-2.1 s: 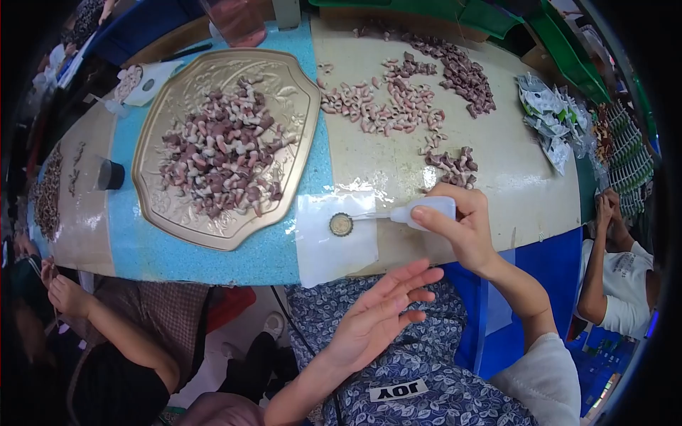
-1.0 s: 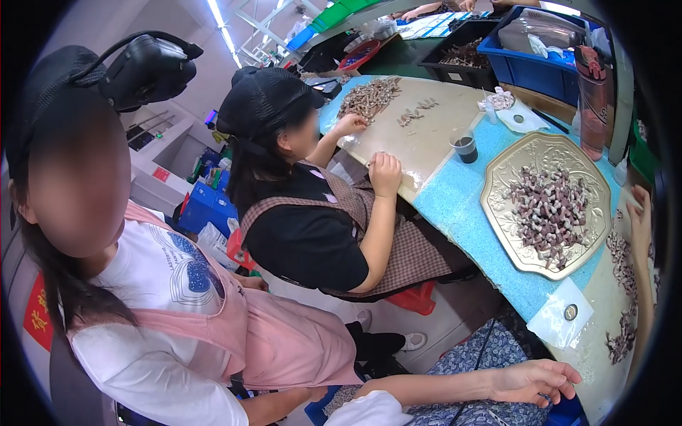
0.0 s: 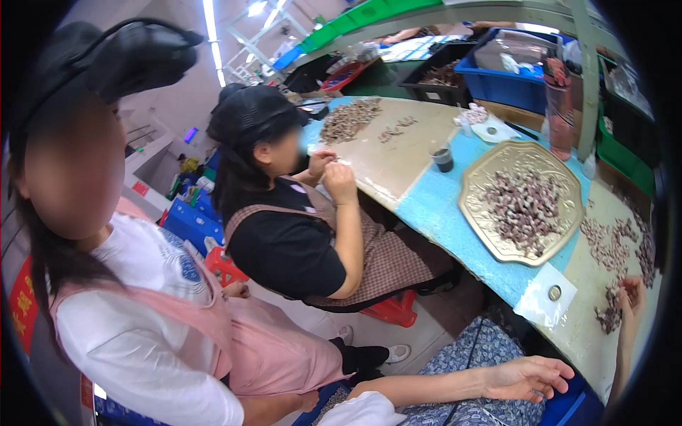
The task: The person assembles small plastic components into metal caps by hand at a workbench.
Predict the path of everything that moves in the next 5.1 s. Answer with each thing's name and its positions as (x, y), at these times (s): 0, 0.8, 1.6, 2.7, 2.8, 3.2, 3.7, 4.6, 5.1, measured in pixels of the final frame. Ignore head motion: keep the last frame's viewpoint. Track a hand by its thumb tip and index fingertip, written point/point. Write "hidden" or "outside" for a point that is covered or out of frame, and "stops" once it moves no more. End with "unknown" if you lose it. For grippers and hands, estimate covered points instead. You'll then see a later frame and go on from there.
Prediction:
mauve figurine torso: hidden (621, 302) (634, 308) (634, 315) (637, 317) hidden hidden hidden hidden
left hand: (557, 373)/(569, 373) (547, 369)/(558, 374) (604, 249)/(608, 245) (554, 222)/(560, 213) (501, 243)/(507, 230) (374, 401)/(381, 412) (376, 412)/(362, 410) (400, 349)/(400, 353) (398, 367)/(398, 373)
right hand: (623, 290)/(624, 284) (622, 301)/(626, 290) (636, 310)/(635, 306) (634, 320)/(634, 314) unknown

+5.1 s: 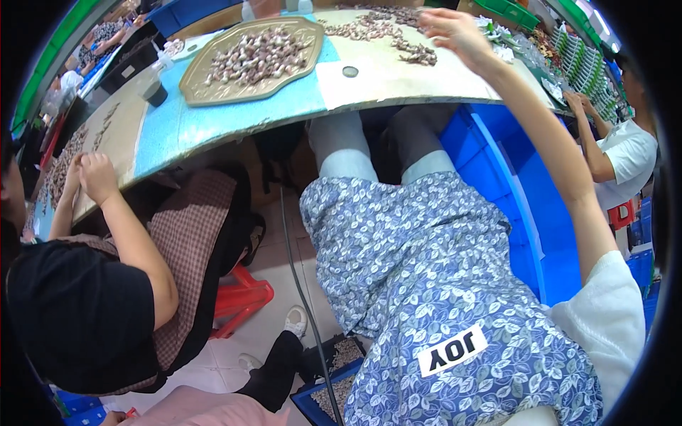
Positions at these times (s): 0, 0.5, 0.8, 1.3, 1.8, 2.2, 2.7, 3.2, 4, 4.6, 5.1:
mauve figurine torso: hidden hidden (323, 57) (356, 44) (396, 31) (433, 23) (422, 64) (446, 44) (429, 22) (214, 48) outside
handful of pink and white figurine limbs: hidden hidden (353, 393) (312, 394) (369, 311) (425, 201) (402, 123) (383, 76) (385, 81) (425, 84) (425, 84)
left hand: (311, 332)/(318, 335) (327, 334)/(336, 338) (337, 356)/(347, 361) (300, 392)/(298, 391) (349, 348)/(356, 352) (424, 162)/(434, 183) (419, 72)/(417, 73) (424, 75)/(421, 72) (432, 80)/(428, 71) (437, 89)/(433, 82) (470, 106)/(459, 80)
right hand: (421, 16)/(417, 16) (327, 38)/(324, 43) (322, 45)/(317, 54) (246, 11)/(241, 19) (212, 31)/(213, 37) (437, 21)/(430, 28) (429, 67)/(425, 62) (444, 44)/(441, 41) (430, 23)/(424, 20) (212, 50)/(211, 50) outside/(293, 2)

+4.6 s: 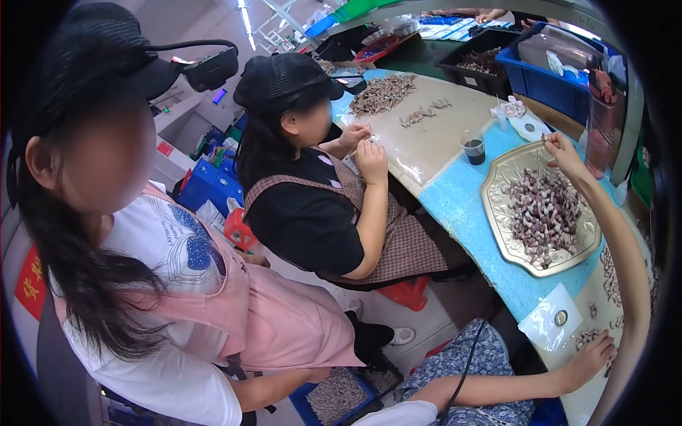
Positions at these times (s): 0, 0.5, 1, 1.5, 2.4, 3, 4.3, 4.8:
mauve figurine torso: (547, 140) (598, 213) (575, 325) (595, 338) (564, 319) stops
pink and white figurine limb: hidden hidden (535, 352) (533, 342) (530, 325) (533, 327) stops
left hand: (602, 360)/(607, 354) (565, 405)/(584, 387) (529, 352)/(534, 344) (523, 303)/(520, 275) (524, 328)/(528, 315) (527, 330)/(530, 317) (530, 324)/(533, 313) (530, 326)/(532, 314)
right hand: (544, 143)/(544, 137) (602, 221)/(597, 212) (569, 334)/(578, 326) (594, 345)/(599, 343) (560, 333)/(567, 330) stops

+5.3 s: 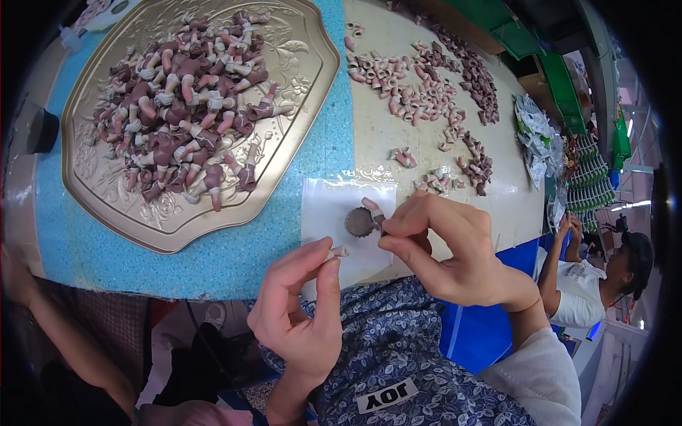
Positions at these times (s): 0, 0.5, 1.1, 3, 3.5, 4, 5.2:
mauve figurine torso: (379, 220) (388, 252) (380, 255) hidden hidden hidden hidden
pink and white figurine limb: (336, 253) (361, 254) (358, 258) hidden hidden hidden hidden
pink and white figurine limb: hidden hidden hidden hidden hidden (386, 141) (340, 257)
left hand: (329, 263)/(317, 247) (358, 266)/(346, 249) (352, 269)/(344, 258) (217, 178)/(215, 150) (373, 201)/(382, 183) (377, 148)/(379, 131) (336, 271)/(331, 254)
right hand: (392, 241)/(405, 234) (398, 278)/(421, 262) (409, 276)/(423, 255) (433, 157)/(435, 146) (399, 149)/(403, 135) (459, 135)/(461, 124) (375, 231)/(391, 220)

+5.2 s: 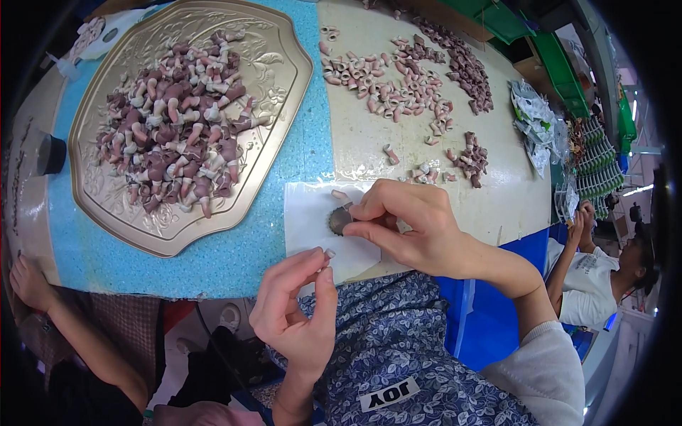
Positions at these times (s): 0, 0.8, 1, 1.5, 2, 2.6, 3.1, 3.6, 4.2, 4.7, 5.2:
mauve figurine torso: (351, 211) (362, 222) (370, 253) (368, 268) (382, 256) (375, 293) hidden hidden hidden hidden hidden
pink and white figurine limb: (326, 257) (329, 253) (346, 254) (352, 271) (357, 270) (348, 296) hidden hidden hidden hidden hidden
mauve figurine torso: hidden hidden hidden hidden hidden hidden hidden (449, 165) (459, 145) (376, 215) (350, 209)
pink and white figurine limb: hidden hidden hidden hidden hidden hidden hidden hidden (396, 157) (296, 267) (318, 284)
left hand: (324, 270)/(316, 255) (325, 265)/(312, 250) (336, 265)/(322, 250) (348, 272)/(338, 263) (353, 272)/(354, 264) (349, 291)/(355, 277) (179, 179)/(164, 149) (383, 199)/(388, 169) (384, 158)/(389, 141) (306, 279)/(293, 248) (324, 286)/(312, 274)
right hand: (359, 230)/(373, 218) (369, 245)/(386, 230) (376, 284)/(396, 263) (375, 290)/(390, 271) (375, 269)/(397, 261) (367, 301)/(379, 266) (473, 133)/(478, 120) (462, 172)/(460, 159) (462, 156)/(459, 137) (388, 228)/(385, 209) (363, 227)/(369, 218)

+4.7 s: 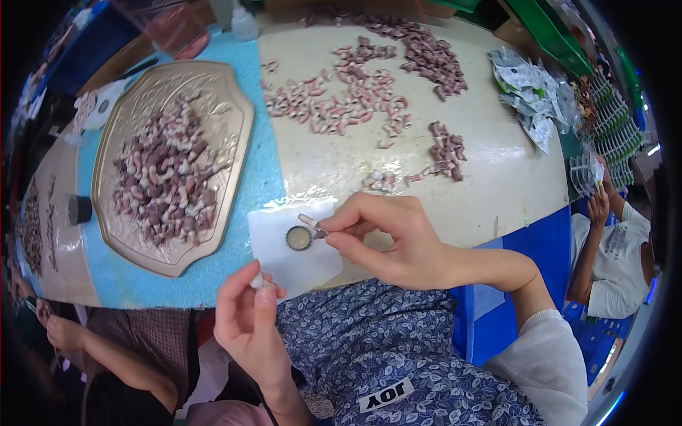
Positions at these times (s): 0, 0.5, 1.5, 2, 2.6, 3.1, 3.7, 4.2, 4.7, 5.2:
mauve figurine torso: (321, 231) (305, 227) (304, 228) (311, 270) (314, 271) (330, 278) (327, 289) hidden hidden hidden
pink and white figurine limb: (258, 281) (288, 294) (294, 284) (299, 272) (304, 272) (318, 283) (304, 295) hidden hidden hidden
left hand: (269, 291)/(253, 267) (294, 296)/(281, 286) (301, 292)/(285, 274) (298, 280)/(285, 260) (302, 276)/(287, 264) (310, 285)/(325, 281) (308, 291)/(305, 278) (151, 203)/(136, 186) (262, 175)/(263, 151) (365, 158)/(371, 143)
right hand: (335, 242)/(329, 224) (320, 241)/(321, 234) (323, 242)/(319, 237) (324, 288)/(335, 278) (316, 291)/(325, 273) (323, 290)/(346, 282) (329, 305)/(315, 273) (448, 118)/(452, 103) (431, 119)/(430, 107) (459, 148)/(454, 137)

